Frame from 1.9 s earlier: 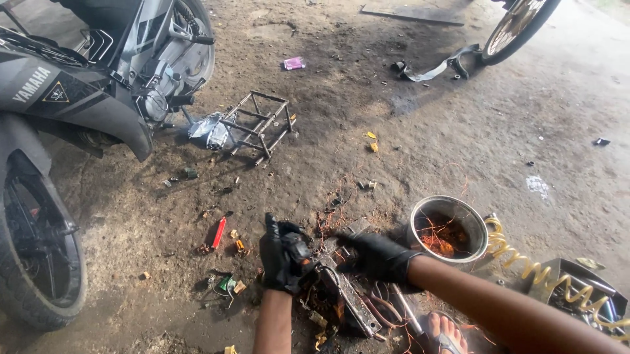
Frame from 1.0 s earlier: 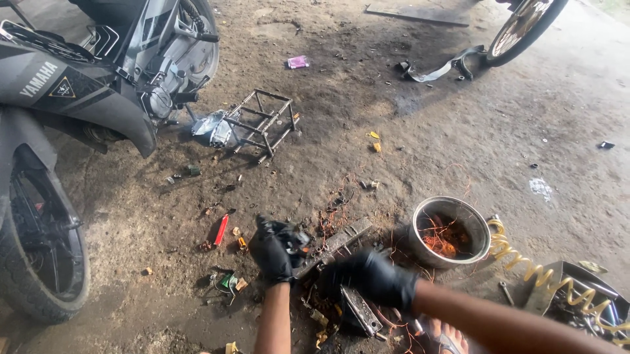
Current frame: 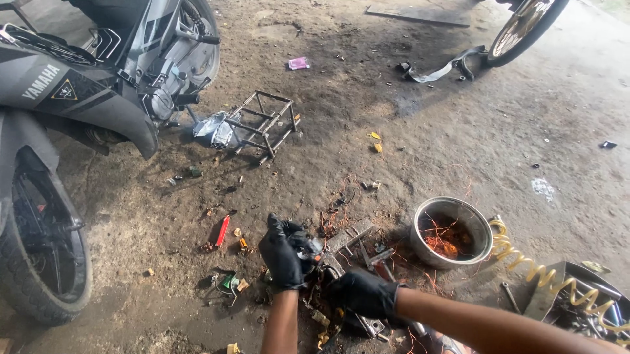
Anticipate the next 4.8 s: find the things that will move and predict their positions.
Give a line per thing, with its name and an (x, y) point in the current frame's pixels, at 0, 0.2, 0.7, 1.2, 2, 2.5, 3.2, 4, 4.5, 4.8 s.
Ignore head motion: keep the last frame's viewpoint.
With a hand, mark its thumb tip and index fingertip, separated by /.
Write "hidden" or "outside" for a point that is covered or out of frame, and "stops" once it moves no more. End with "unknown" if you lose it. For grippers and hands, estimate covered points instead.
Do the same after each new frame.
black stator with copper windings: (304, 248) (299, 249) (296, 250) (304, 249) (296, 250) (305, 247) (288, 247) (305, 251) (298, 247) (290, 244)
tangled bundle of copper wire: (328, 275) (339, 236) (339, 228) (329, 262) (336, 227) (328, 259) (341, 230) (337, 231) (351, 218) (329, 274)
left hand: (269, 220)/(297, 229) (270, 218)/(296, 230) (266, 218)/(293, 229) (268, 219)/(295, 227) (265, 215)/(294, 228) (269, 217)/(295, 225) (256, 218)/(279, 226) (270, 219)/(298, 232) (262, 216)/(289, 229) (251, 218)/(278, 225)
right hand: (334, 282)/(327, 284) (352, 238)/(342, 236) (356, 257)/(341, 240) (333, 282)/(324, 282) (347, 253)/(336, 233) (334, 284)/(322, 281) (356, 229)/(350, 240) (349, 236)/(340, 234) (365, 222)/(362, 223) (345, 285)/(332, 287)

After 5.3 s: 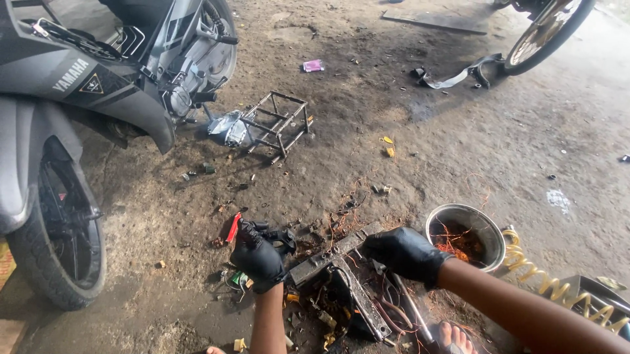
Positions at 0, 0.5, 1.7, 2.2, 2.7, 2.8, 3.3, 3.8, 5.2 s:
black stator with copper windings: (279, 242) (273, 244) (290, 250) (280, 253) hidden hidden hidden hidden hidden
tangled bundle of copper wire: (354, 240) (354, 240) (356, 239) (377, 222) (395, 215) (418, 228) (428, 284) (403, 235) (369, 207)
left hand: (244, 224)/(261, 225) (236, 232)/(263, 234) (262, 223)/(283, 231) (269, 226)/(266, 232) (295, 251)/(288, 256) (316, 244)/(309, 237) (351, 226)/(340, 236) (366, 194)/(373, 196) (356, 211)/(354, 211)
right hand: (373, 253)/(362, 250) (366, 275)/(357, 280) (376, 258)/(381, 265) (393, 225)/(386, 225) (403, 225)/(400, 220) (420, 224)/(420, 222) (427, 289)/(443, 282) (400, 245)/(392, 240) (350, 248)/(341, 229)

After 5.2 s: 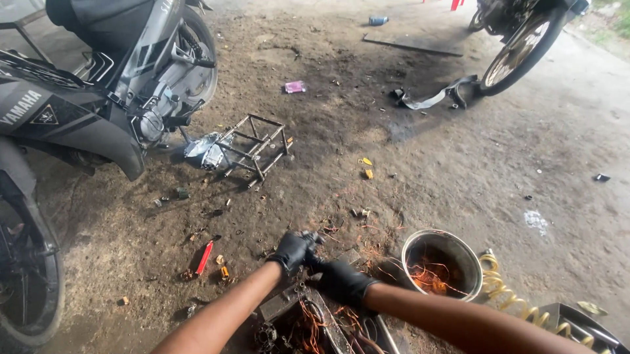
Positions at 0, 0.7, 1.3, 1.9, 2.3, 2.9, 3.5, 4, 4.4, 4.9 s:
tangled bundle of copper wire: (330, 236) (362, 227) (329, 208) (316, 244) (314, 242) (346, 205) (316, 227) (294, 240) (278, 252) (298, 240)
left hand: (317, 239)/(316, 239) (364, 232)/(366, 226) (298, 158)/(315, 154) (284, 239)/(288, 224) (315, 265)/(308, 260) (354, 285)/(358, 266) (304, 241)/(304, 236) (303, 248)/(301, 247) (287, 252)/(289, 254) (314, 254)/(301, 234)
right hand: (308, 284)/(300, 262) (403, 236)/(403, 244) (326, 232)/(322, 195) (317, 247)/(323, 193) (310, 273)/(304, 249) (346, 201)/(335, 206) (322, 247)/(323, 246) (309, 251)/(305, 257) (335, 222)/(333, 215) (307, 252)/(298, 244)

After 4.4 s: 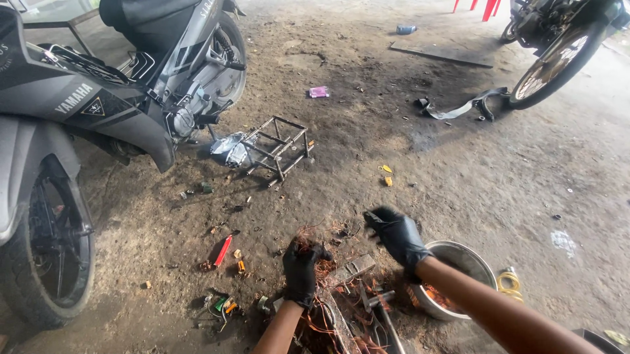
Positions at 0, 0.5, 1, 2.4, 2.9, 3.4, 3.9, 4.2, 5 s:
tangled bundle of copper wire: (308, 246) (327, 237) (342, 255) (303, 242) (355, 226) (347, 229) (340, 239) (331, 243) (298, 241)
left hand: (317, 247)/(319, 249) (343, 251)/(331, 232) (348, 252)/(331, 208) (314, 235)/(323, 249) (355, 284)/(351, 227) (351, 286)/(354, 283) (347, 256)/(330, 219) (355, 257)/(297, 217) (302, 236)/(311, 233)
right hand: (364, 224)/(363, 218) (335, 250)/(326, 243) (347, 276)/(343, 280) (316, 278)/(310, 273) (340, 242)/(333, 242) (348, 241)/(337, 236) (343, 261)/(339, 265) (339, 260)/(332, 268) (314, 273)/(316, 213)

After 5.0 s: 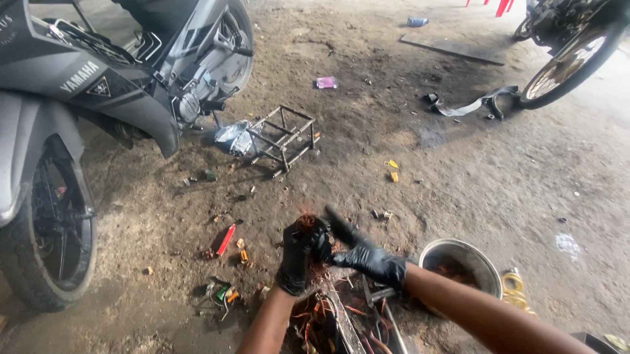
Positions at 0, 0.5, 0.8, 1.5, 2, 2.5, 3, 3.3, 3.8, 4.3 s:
tangled bundle of copper wire: (311, 236) (309, 240) (324, 244) (327, 257) (318, 245) (293, 243) (316, 247) (317, 244) (306, 265) (303, 276)
left hand: (316, 231)/(324, 228) (323, 233)/(322, 219) (330, 261)/(335, 236) (338, 289)/(331, 231) (332, 250)/(327, 236) (296, 226)/(292, 220) (323, 246)/(318, 231) (319, 258)/(314, 221) (300, 260)/(323, 213) (301, 230)/(298, 249)
right hand: (327, 267)/(329, 208) (304, 277)/(299, 270) (325, 254)/(321, 251) (333, 255)/(335, 252) (342, 232)/(338, 222) (340, 236)/(338, 219) (303, 283)/(300, 263) (307, 264)/(301, 265) (304, 291)/(297, 282) (298, 287)/(295, 290)

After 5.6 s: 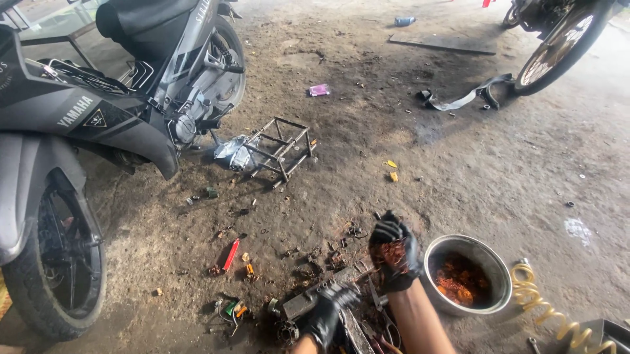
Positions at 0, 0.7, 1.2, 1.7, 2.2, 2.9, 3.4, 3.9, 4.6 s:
tangled bundle of copper wire: (390, 254) (352, 244) (347, 264) (353, 261) (424, 243) (362, 257) (395, 255) (333, 285) (334, 288)
left hand: (341, 282)/(351, 284) (346, 256)/(346, 253) (342, 254)/(341, 239) (330, 234)/(334, 221) (318, 252)/(319, 260) (327, 250)/(334, 247) (316, 268)/(318, 268) (319, 248)/(316, 244) (331, 260)/(313, 229)
right hand: (395, 221)/(398, 224) (337, 254)/(331, 239) (333, 279)/(326, 263) (356, 239)/(346, 245) (409, 214)/(400, 210) (359, 243)/(351, 247) (387, 233)/(382, 239) (319, 271)/(314, 273) (318, 288)/(313, 271)

